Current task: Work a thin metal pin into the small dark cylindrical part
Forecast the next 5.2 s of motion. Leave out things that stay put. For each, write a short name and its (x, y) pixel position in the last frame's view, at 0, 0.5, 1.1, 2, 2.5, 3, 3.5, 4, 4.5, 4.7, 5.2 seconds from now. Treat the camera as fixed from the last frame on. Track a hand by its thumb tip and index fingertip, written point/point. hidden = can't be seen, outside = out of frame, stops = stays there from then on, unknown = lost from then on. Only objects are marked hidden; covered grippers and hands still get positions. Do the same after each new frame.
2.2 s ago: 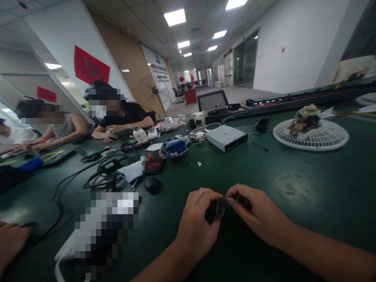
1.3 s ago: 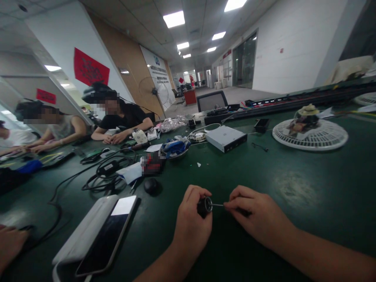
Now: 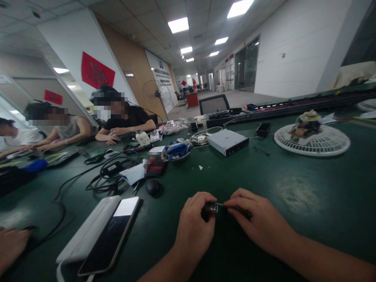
dark cylindrical housing with silver rim: (210, 210) (206, 200) (213, 204) (217, 206) (217, 211) (221, 220) (219, 220) (211, 209) (206, 208) stops
thin metal pin tool with dark handle: (233, 208) (238, 203) (232, 202) (237, 200) (236, 208) (237, 215) (236, 215) (235, 203) (229, 207) (226, 208) (225, 210)
left hand: (208, 213)/(216, 203) (208, 204)/(210, 190) (214, 208)/(217, 193) (219, 212)/(223, 197) (221, 219)/(225, 204) (222, 220)/(235, 218) (221, 223)/(233, 216) (209, 213)/(215, 203) (206, 210)/(208, 203) stops
right hand: (233, 210)/(221, 209) (236, 205)/(230, 203) (232, 209)/(229, 206) (232, 201)/(227, 199) (230, 209)/(226, 212) (234, 220)/(229, 214) (235, 218)/(229, 211) (235, 207)/(231, 209) (231, 211)/(220, 210) stops

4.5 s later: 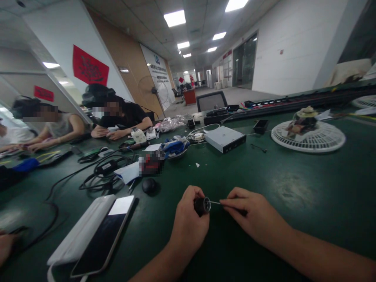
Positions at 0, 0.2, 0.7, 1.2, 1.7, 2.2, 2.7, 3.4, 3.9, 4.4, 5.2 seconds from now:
dark cylindrical housing with silver rim: (202, 206) (202, 205) (202, 205) (205, 208) (204, 206) (201, 201) (211, 213) (216, 217) (216, 219) (215, 215) (204, 204)
thin metal pin tool with dark handle: (226, 205) (223, 206) (222, 208) (224, 208) (226, 206) (227, 208) (229, 209) (231, 210) (230, 213) (231, 213) (228, 205)
left hand: (202, 208)/(204, 202) (202, 208)/(204, 201) (201, 210)/(206, 202) (201, 211)/(211, 204) (202, 208)/(210, 199) (203, 205)/(205, 192) (213, 214)/(221, 207) (219, 219)/(229, 210) (219, 218)/(230, 210) (217, 216)/(225, 204) (203, 207)/(210, 198)
right hand: (228, 208)/(217, 208) (229, 209)/(218, 209) (228, 211)/(216, 210) (231, 210)/(218, 212) (231, 207)/(221, 208) (228, 212)/(226, 211) (226, 208)/(222, 211) (230, 217)/(223, 209) (232, 217)/(222, 209) (232, 217)/(222, 203) (231, 208)/(218, 206)

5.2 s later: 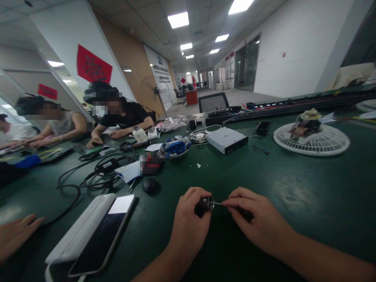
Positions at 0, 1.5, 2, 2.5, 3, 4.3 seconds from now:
dark cylindrical housing with silver rim: (206, 204) (200, 196) (216, 210) (217, 213) (218, 222) (206, 207)
thin metal pin tool with dark handle: (230, 207) (230, 216) (237, 204) (238, 205) (233, 205) (232, 207)
left hand: (204, 208)/(211, 199) (205, 197)/(203, 184) (219, 216)/(225, 200) (220, 218)/(227, 204) (220, 223)/(234, 214) (204, 211)/(211, 200)
right hand: (233, 209)/(220, 207) (226, 220)/(229, 217) (232, 207)/(228, 206) (230, 208)/(228, 211) (228, 217)/(231, 216) (231, 211)/(221, 210)

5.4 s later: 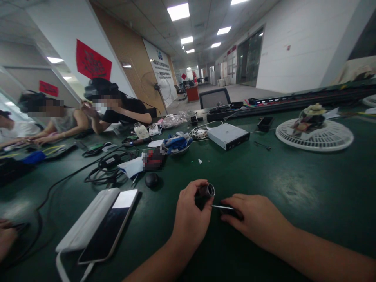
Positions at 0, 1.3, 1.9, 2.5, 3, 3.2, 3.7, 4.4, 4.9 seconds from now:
dark cylindrical housing with silver rim: (205, 193) (216, 201) (217, 207) (212, 204) (205, 199) (208, 200) (207, 200) (211, 204) (204, 194)
thin metal pin tool with dark handle: (227, 208) (238, 191) (236, 197) (233, 198) (232, 204) (234, 200) (234, 201) (236, 201) (236, 196)
small dark round insert: hidden (227, 197) hidden hidden hidden hidden hidden (222, 198) (218, 200)
left hand: (207, 198)/(207, 184) (218, 208)/(222, 192) (220, 213)/(229, 202) (211, 207)/(221, 199) (204, 203)/(212, 193) (206, 203)/(215, 192) (207, 202)/(216, 191) (210, 202)/(221, 194) (207, 196)/(209, 180)
right hand: (227, 217)/(223, 209) (229, 199)/(226, 197) (229, 205)/(228, 207) (233, 203)/(229, 198) (232, 207)/(225, 208) (233, 204)/(226, 203) (233, 205)/(224, 202) (234, 202)/(224, 202) (234, 205)/(228, 203)

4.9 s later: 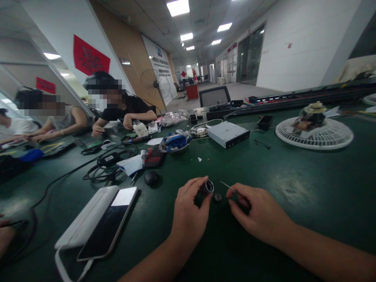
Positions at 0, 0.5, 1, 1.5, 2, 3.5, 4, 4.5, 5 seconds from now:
dark cylindrical housing with silver rim: (204, 192) (199, 186) (206, 193) (215, 204) (219, 210) (207, 198) stops
thin metal pin tool with dark handle: (236, 193) (227, 210) (231, 200) (237, 198) (234, 196) (232, 202) (233, 203) (234, 199) (234, 205)
left hand: (206, 194)/(208, 178) (202, 187)/(199, 171) (208, 196)/(211, 177) (220, 209)/(225, 198) (222, 214)/(232, 203) (206, 200)/(214, 192) stops
right hand: (233, 203)/(227, 201) (230, 211)/(217, 209) (227, 204)/(226, 203) (229, 200)/(226, 204) (231, 207)/(228, 200) (234, 206)/(218, 202) (233, 204)/(218, 202) (234, 202)/(220, 199) (233, 205)/(218, 203)

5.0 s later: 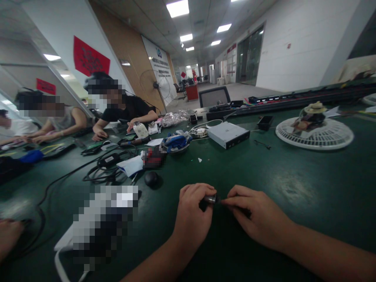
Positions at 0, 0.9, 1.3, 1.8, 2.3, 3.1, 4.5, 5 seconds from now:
dark cylindrical housing with silver rim: (209, 201) (205, 192) (214, 198) (218, 204) (220, 206) (222, 210) hidden hidden
thin metal pin tool with dark handle: (234, 206) (232, 202) (240, 193) (241, 192) (238, 195) (240, 193) hidden (234, 181)
small dark round insert: (220, 203) (227, 195) (231, 192) hidden hidden hidden hidden hidden
left hand: (208, 202)/(217, 195) (208, 196)/(209, 184) (215, 203)/(219, 192) (222, 210)/(227, 198) (224, 212)/(231, 199) (222, 216)/(228, 206) unknown
right hand: (234, 205)/(219, 204) (229, 206)/(231, 208) (232, 194)/(225, 190) (229, 201)/(229, 202) (229, 204)/(231, 203) (228, 207)/(229, 207) unknown

